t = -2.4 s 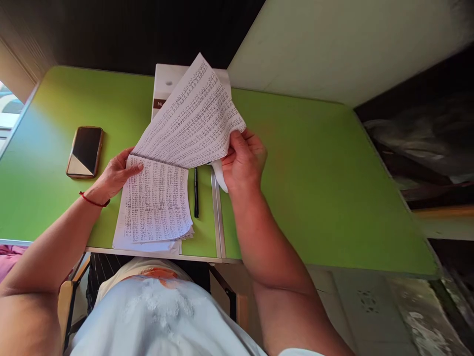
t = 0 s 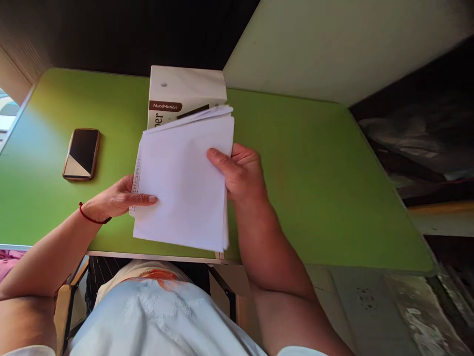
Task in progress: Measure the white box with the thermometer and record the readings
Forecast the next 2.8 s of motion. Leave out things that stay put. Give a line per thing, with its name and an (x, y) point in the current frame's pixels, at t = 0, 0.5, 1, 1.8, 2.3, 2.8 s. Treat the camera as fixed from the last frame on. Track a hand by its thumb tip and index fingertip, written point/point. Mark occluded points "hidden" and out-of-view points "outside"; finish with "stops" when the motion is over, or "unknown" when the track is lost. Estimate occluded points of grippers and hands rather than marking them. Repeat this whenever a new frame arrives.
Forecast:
stack of white paper sheets with handwriting: (184, 180) (170, 201) (157, 199) (182, 207) (170, 207) (169, 207)
left hand: (160, 203)/(164, 197) (134, 171)/(129, 169) (156, 197)/(153, 167) (163, 219)/(146, 221) (163, 202)/(162, 174) (164, 208)/(159, 175)
right hand: (205, 149)/(205, 154) (178, 183)/(186, 183) (173, 190)/(176, 181) (189, 182)/(200, 179) (183, 184)/(188, 180) (193, 179)/(193, 179)

